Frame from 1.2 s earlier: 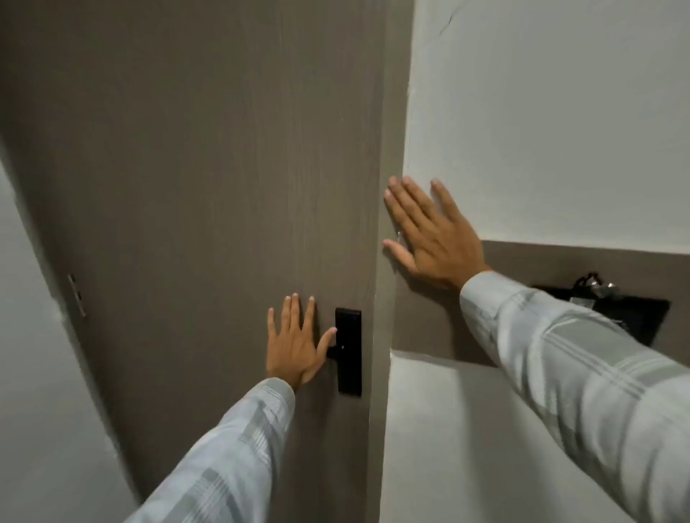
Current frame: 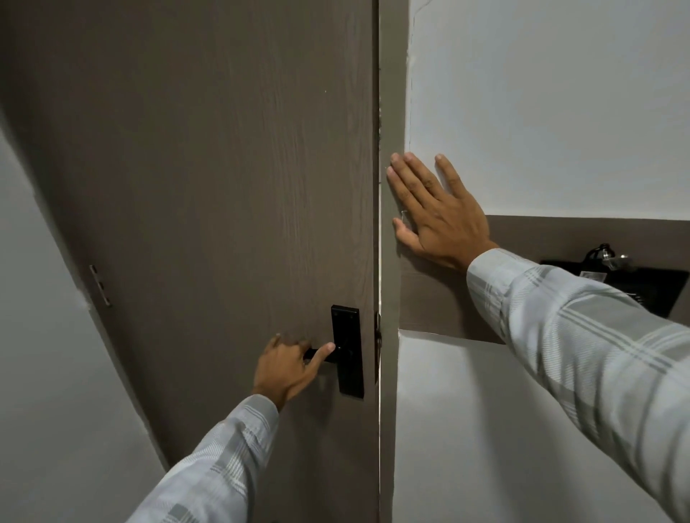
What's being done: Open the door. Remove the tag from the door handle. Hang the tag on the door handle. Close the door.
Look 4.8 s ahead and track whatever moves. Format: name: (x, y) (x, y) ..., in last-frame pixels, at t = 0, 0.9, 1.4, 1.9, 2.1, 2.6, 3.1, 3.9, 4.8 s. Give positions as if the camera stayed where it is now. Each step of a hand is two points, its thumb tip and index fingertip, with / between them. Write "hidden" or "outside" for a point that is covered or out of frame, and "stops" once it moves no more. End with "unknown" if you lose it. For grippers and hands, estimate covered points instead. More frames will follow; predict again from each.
brown wooden door with black handle: (226, 237) (192, 267) (138, 320) (128, 358) (128, 358) hidden hidden hidden (146, 399)
white door hanger tag: hidden (322, 417) (250, 465) (288, 479) outside outside outside outside hidden
left hand: (332, 344)/(310, 358) (249, 423)/(212, 377) (232, 498)/(156, 441) outside/(287, 484) outside/(412, 521) outside outside outside outside/(177, 507)
right hand: (396, 214)/(393, 164) (360, 354)/(342, 318) (271, 469)/(265, 447) (295, 468)/(303, 471) (421, 517)/(433, 522) outside outside outside (292, 436)/(281, 363)

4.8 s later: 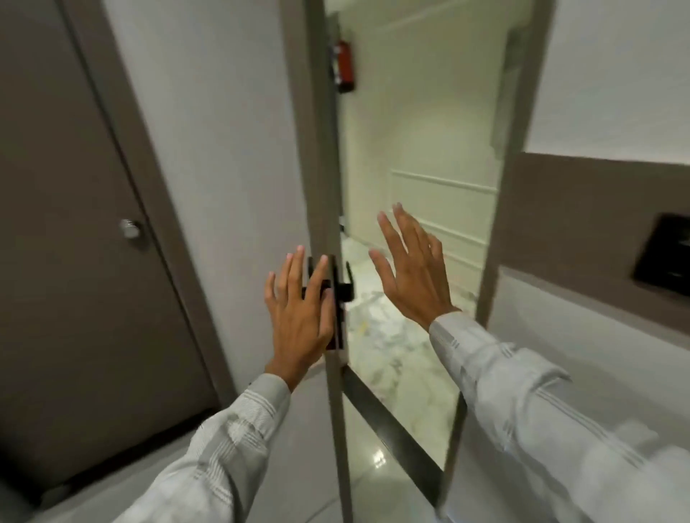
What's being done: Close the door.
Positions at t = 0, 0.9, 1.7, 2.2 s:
brown wooden door with black handle: (321, 221) (350, 196) (385, 164) (381, 149)
left hand: (325, 293)/(321, 259) (373, 277)/(369, 249) (468, 255)/(465, 229) (472, 231)/(477, 215)
right hand: (375, 254)/(382, 218) (377, 205)/(379, 162) (472, 182)/(490, 147) (471, 170)/(496, 147)

